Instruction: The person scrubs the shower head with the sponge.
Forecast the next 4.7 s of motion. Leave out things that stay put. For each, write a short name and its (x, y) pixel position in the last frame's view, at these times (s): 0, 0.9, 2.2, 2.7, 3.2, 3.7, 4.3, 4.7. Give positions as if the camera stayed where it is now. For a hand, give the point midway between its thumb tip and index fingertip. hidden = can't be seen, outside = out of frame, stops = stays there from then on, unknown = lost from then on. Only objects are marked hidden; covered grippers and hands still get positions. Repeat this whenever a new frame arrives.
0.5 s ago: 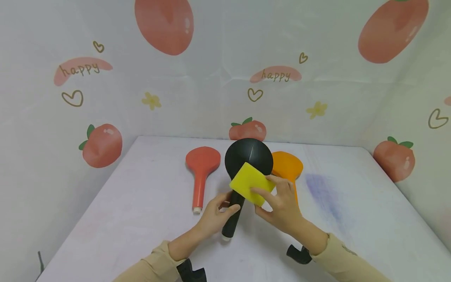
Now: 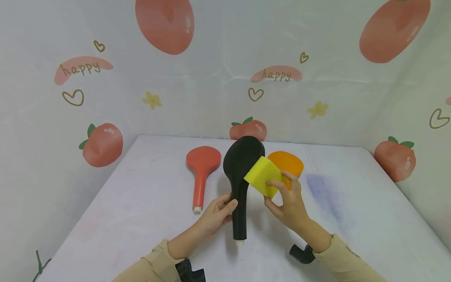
black shower head: (240, 179) (240, 190) (251, 196) (251, 196) (251, 196) (248, 194) stops
yellow sponge: (264, 176) (258, 176) (256, 168) (255, 169) (267, 162) (255, 175) (269, 163) (259, 174)
left hand: (239, 199) (247, 208) (250, 213) (251, 214) (251, 214) (250, 211) (249, 210) (247, 207)
right hand: (266, 190) (258, 190) (258, 180) (257, 180) (267, 173) (257, 185) (270, 175) (261, 185)

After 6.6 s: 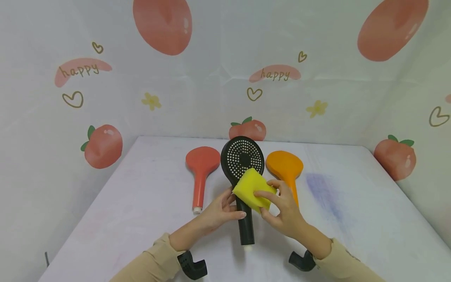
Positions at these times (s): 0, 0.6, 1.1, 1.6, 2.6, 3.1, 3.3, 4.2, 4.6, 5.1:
black shower head: (242, 180) (241, 182) (241, 181) (241, 181) (236, 179) (235, 181) (234, 179) stops
yellow sponge: (254, 190) (251, 195) (252, 192) (252, 187) (251, 207) (256, 194) (258, 198) (250, 224) (247, 205) (248, 229)
left hand: (242, 198) (232, 181) (231, 180) (232, 181) (225, 178) (224, 180) (222, 180) stops
right hand: (258, 203) (255, 207) (255, 204) (255, 200) (256, 219) (261, 206) (263, 210) (256, 231) (250, 219) (254, 237)

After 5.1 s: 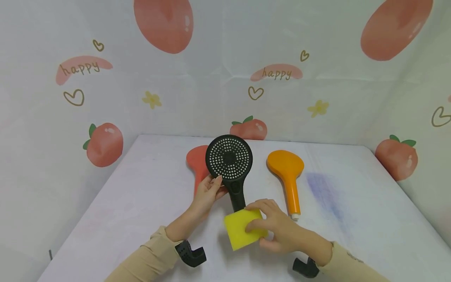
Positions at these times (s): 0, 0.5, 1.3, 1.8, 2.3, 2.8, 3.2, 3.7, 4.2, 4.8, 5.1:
yellow sponge: (245, 228) (251, 205) (252, 192) (251, 196) (253, 223) (254, 213) (253, 218) (251, 223) (254, 214) (255, 194) (255, 193)
left hand: (220, 176) (220, 176) (220, 178) (221, 176) (217, 173) (217, 173) (229, 177) (234, 181) stops
right hand: (251, 236) (256, 217) (258, 205) (258, 209) (261, 233) (261, 225) (260, 228) (258, 232) (260, 225) (261, 207) (260, 206)

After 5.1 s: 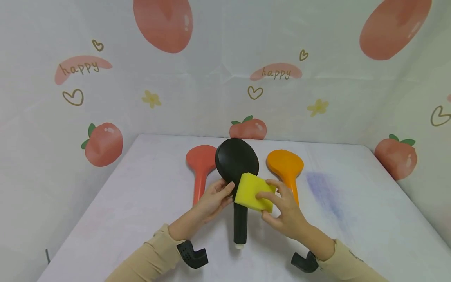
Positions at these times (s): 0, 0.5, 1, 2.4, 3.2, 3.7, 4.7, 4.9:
yellow sponge: (254, 193) (253, 193) (247, 202) (243, 229) (245, 223) (252, 191) (252, 186) (250, 194)
left hand: (235, 183) (231, 180) (229, 178) (226, 177) (223, 174) (226, 175) (225, 174) (221, 172)
right hand: (260, 205) (257, 206) (250, 213) (247, 237) (250, 231) (256, 205) (255, 199) (255, 208)

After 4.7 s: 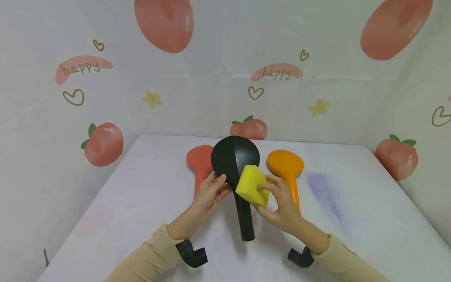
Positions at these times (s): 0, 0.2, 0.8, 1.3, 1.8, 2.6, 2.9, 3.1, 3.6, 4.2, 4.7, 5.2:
black shower head: (237, 175) (235, 172) (236, 171) (230, 165) (217, 154) (210, 150) (209, 148) (211, 148) (213, 149) (234, 170) (243, 173) (245, 171)
yellow sponge: (253, 186) (250, 194) (255, 187) (254, 198) (261, 201) (264, 191) (262, 189) (262, 189) (265, 190) (285, 174) stops
left hand: (225, 174) (222, 172) (222, 171) (216, 166) (205, 160) (200, 156) (201, 156) (201, 156) (203, 157) (224, 167) (233, 166) (237, 164)
right hand: (256, 199) (256, 208) (260, 201) (260, 210) (265, 210) (263, 197) (262, 191) (264, 189) (269, 187) (289, 175) stops

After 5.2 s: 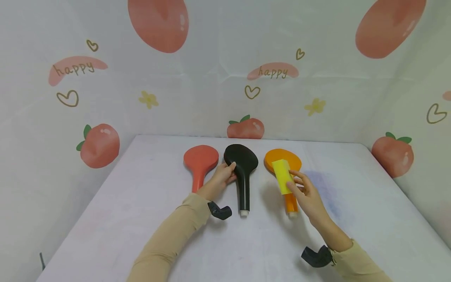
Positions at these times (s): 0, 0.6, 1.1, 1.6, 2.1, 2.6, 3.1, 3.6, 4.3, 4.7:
yellow sponge: (283, 176) (284, 176) (289, 172) (305, 167) (311, 168) (312, 170) (310, 163) (282, 157) (249, 173) (268, 158)
orange shower head: (290, 169) (290, 169) (290, 169) (290, 169) (286, 174) (287, 175) (274, 167) (257, 174) (244, 176) (243, 177)
left hand: (234, 163) (230, 166) (244, 162) (274, 182) (288, 194) (291, 197) (274, 198) (255, 204) (246, 211) (243, 211)
right hand: (288, 177) (288, 176) (294, 172) (312, 168) (317, 169) (319, 169) (315, 163) (285, 163) (248, 187) (267, 168)

